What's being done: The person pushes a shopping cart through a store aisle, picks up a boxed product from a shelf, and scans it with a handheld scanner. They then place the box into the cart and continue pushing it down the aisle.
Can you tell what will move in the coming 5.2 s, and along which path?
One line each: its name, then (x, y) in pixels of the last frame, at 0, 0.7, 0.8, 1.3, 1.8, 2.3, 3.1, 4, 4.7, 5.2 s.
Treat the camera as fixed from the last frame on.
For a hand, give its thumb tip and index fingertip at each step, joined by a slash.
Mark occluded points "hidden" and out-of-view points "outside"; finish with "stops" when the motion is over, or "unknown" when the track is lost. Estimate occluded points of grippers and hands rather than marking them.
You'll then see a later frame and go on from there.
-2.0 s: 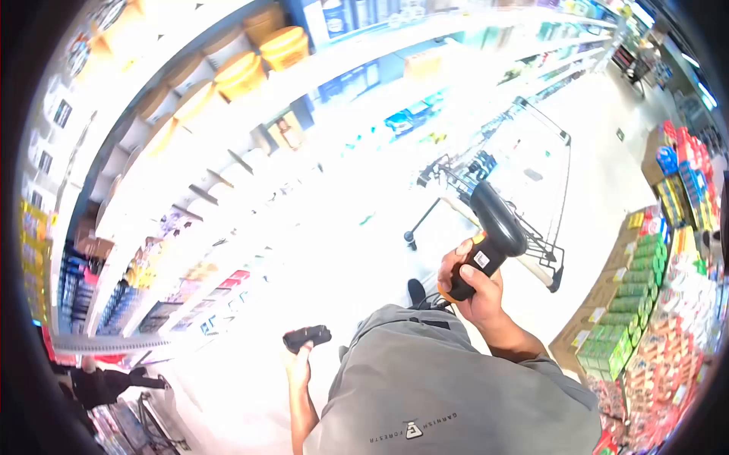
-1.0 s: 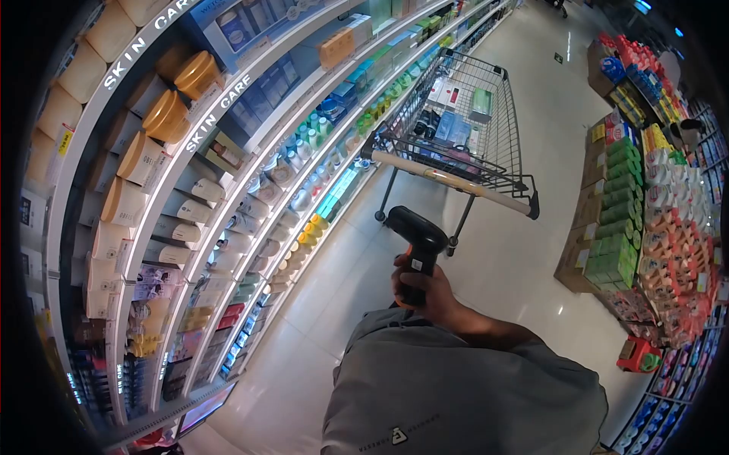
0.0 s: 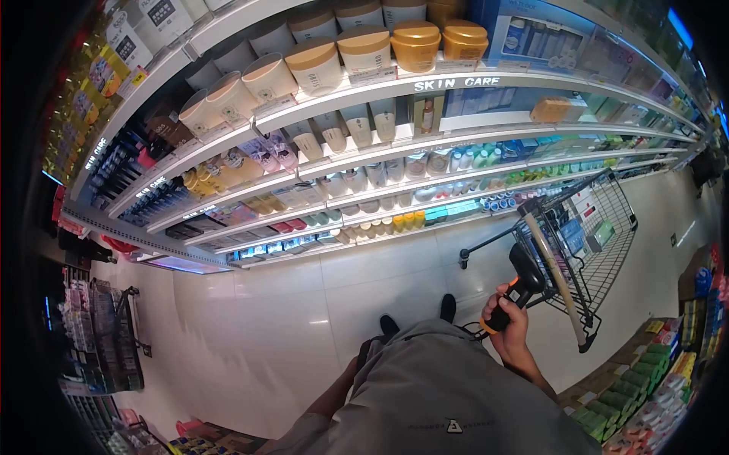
black handheld barcode scanner: (519, 287) (493, 286) (491, 287) (490, 287) (496, 288) (492, 294) (556, 326) (609, 311) (615, 318) (623, 315)
left hand: (369, 362)/(371, 354) (363, 369)/(367, 360) (362, 368)/(366, 357) (361, 359)/(365, 355) (353, 340)/(355, 345) (353, 331)/(354, 335) (359, 315)/(359, 319) (381, 304)/(381, 307) (537, 219)/(527, 193) (545, 218)/(541, 202)
right hand: (504, 300)/(501, 287) (479, 304)/(475, 292) (477, 305)/(472, 293) (474, 306)/(470, 294) (483, 300)/(475, 293) (484, 303)/(478, 291) (529, 331)/(535, 326) (595, 311)/(598, 311) (603, 314)/(604, 315) (609, 312)/(610, 313)

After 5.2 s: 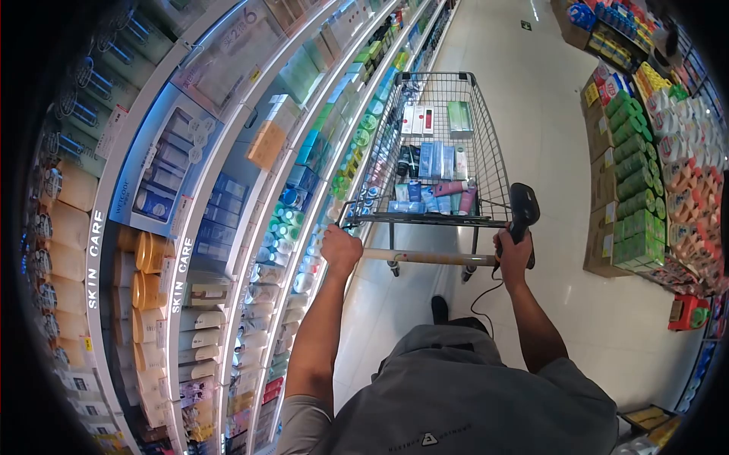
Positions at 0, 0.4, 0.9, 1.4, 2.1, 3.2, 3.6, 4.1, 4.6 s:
black handheld barcode scanner: (523, 210) (523, 194) (528, 173) (526, 153) (523, 109) (533, 64) (530, 54) (526, 41) (523, 34)
wire shopping cart: (434, 157) (443, 149) (445, 138) (453, 125) (458, 96) (471, 68) (472, 59) (470, 53) (470, 45)
left hand: (350, 240)/(334, 232) (354, 216)/(347, 220) (365, 200)/(356, 201) (369, 172)/(362, 175) (386, 120)/(377, 122) (417, 73)/(407, 73) (424, 62)/(414, 63) (426, 51)/(417, 53) unknown
right hand: (502, 230)/(506, 227) (504, 218)/(512, 213) (512, 195)/(519, 190) (511, 171)/(518, 169) (510, 123)/(516, 125) (523, 74)/(528, 78) (523, 63)/(528, 65) (520, 49)/(522, 51) (518, 43)/(520, 43)

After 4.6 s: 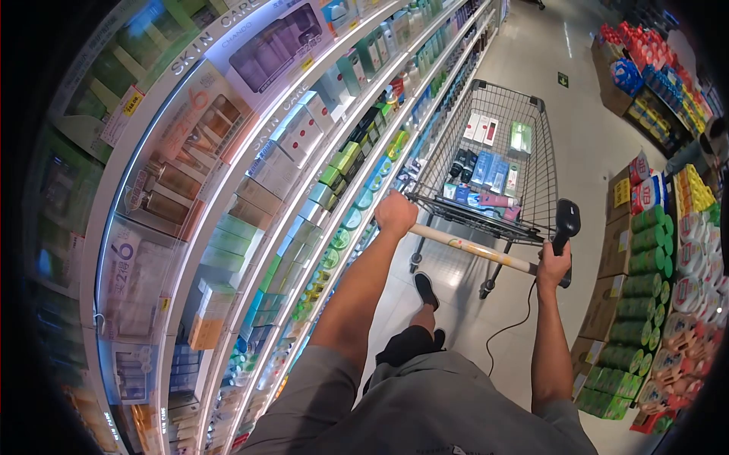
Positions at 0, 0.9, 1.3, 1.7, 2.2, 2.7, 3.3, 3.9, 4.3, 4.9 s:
black handheld barcode scanner: (566, 224) (575, 162) (579, 139) (581, 123) (575, 108) stops
wire shopping cart: (490, 167) (499, 111) (504, 95) (505, 81) (517, 67) (519, 65) (505, 62) (508, 68) (511, 66) (513, 63)
right hand: (548, 241)/(552, 241) (561, 175)/(564, 174) (568, 151)/(570, 151) (569, 133)/(571, 132) (567, 117)/(569, 117) stops

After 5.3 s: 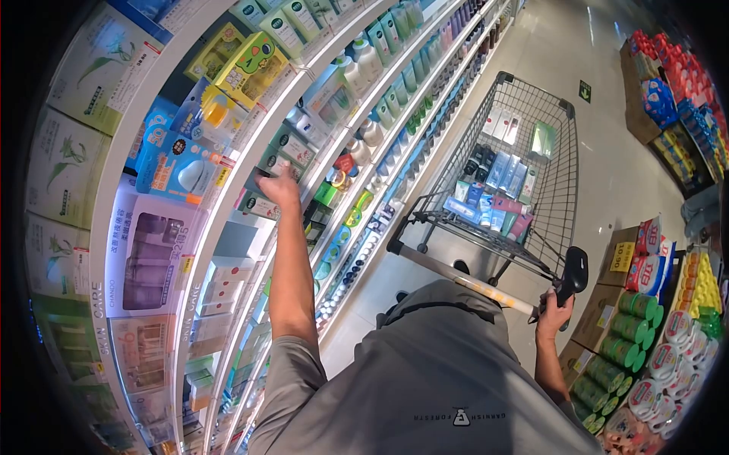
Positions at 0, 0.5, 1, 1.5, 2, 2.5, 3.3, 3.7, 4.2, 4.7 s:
black handheld barcode scanner: (573, 274) (573, 271) (574, 268) (574, 268) (573, 259) (492, 247) (430, 239) (427, 239) (415, 251) (410, 252)
wire shopping cart: (507, 173) (504, 171) (504, 171) (504, 172) (488, 183) (468, 190) stops
tall green skincare box with pink ends: (275, 163) (276, 165) (282, 168) (290, 187) (329, 255) (313, 285) (309, 291) (309, 292) (305, 292) (309, 287)
left hand: (288, 162)/(262, 164) (293, 166)/(267, 170) (297, 172)/(271, 172) (300, 190)/(269, 186) (303, 268)/(321, 245) (287, 289)/(310, 264) (285, 298)/(303, 273) (285, 309)/(314, 267) (287, 300)/(306, 275) (286, 298)/(317, 263)
right hand: (553, 290)/(557, 283) (552, 287)/(557, 281) (554, 284)/(558, 280) (554, 284)/(558, 280) (545, 272)/(556, 257) (470, 272)/(480, 241) (423, 275)/(424, 247) (425, 273)/(423, 248) (415, 286)/(412, 261) (408, 287)/(406, 261)

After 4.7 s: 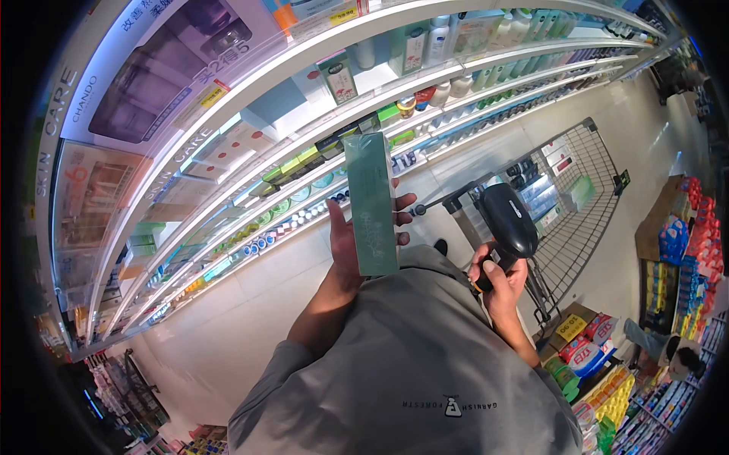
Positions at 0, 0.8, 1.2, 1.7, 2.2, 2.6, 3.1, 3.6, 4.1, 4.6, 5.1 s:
black handheld barcode scanner: (507, 230) (504, 230) (502, 232) (499, 231) (493, 227) (493, 225) (490, 228) (491, 231) (490, 230) (487, 227) (483, 226)
tall green skincare box with pink ends: (371, 205) (363, 204) (366, 219) (365, 210) (338, 188) (334, 186) (336, 191) (339, 194) (340, 193) (352, 186) (365, 190)
left hand: (343, 204)/(394, 181) (335, 214)/(385, 198) (338, 238)/(389, 226) (344, 208)/(400, 196) (330, 189)/(376, 178) (328, 186)/(373, 175) (320, 195)/(370, 186) (324, 198)/(370, 188) (328, 197)/(369, 185) (323, 189)/(372, 170) (374, 226)/(375, 186)
right hand: (488, 262)/(493, 235) (485, 266)/(489, 236) (484, 267)/(487, 240) (483, 267)/(485, 240) (478, 263)/(482, 234) (478, 260)/(480, 234) (476, 266)/(481, 236) (479, 268)/(479, 237) (478, 268)/(479, 237) (474, 265)/(479, 234) (473, 262)/(475, 236)

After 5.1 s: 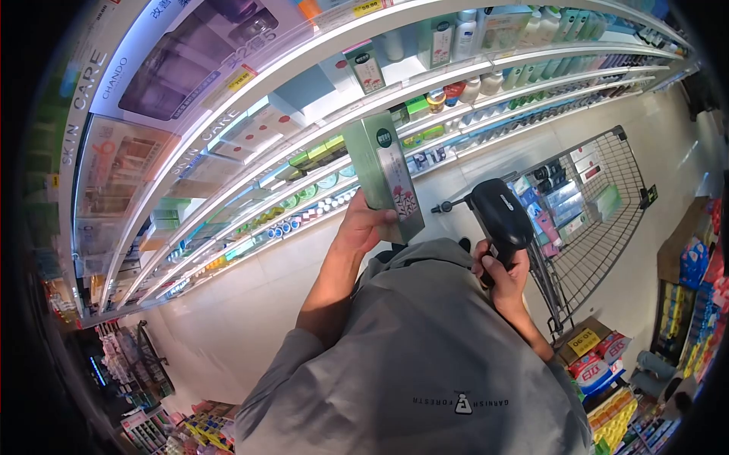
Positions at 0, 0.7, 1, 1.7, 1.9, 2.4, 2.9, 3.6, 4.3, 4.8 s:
black handheld barcode scanner: (500, 223) (499, 220) (500, 219) (501, 219) (500, 219) (499, 218) (500, 218) (474, 225) (431, 251) (431, 252)
tall green skincare box with pink ends: (385, 177) (391, 180) (390, 183) (398, 184) (397, 185) (398, 185) (383, 190) (377, 191) (385, 197) (385, 196)
left hand: (391, 213)/(396, 174) (377, 188)/(408, 177) (366, 195)/(406, 182) (388, 190)/(412, 173) (384, 193)/(408, 177) (386, 194)/(407, 179) (368, 176)/(392, 179) (359, 179)/(381, 173) (373, 185)/(394, 184) (374, 185)/(395, 185)
right hand: (486, 258)/(491, 232) (484, 256)/(490, 229) (485, 257)/(490, 229) (486, 256)/(490, 229) (485, 256)/(490, 227) (484, 255)/(490, 226) (485, 256)/(490, 227) (472, 262)/(474, 237) (443, 286)/(441, 253) (442, 284)/(443, 256)

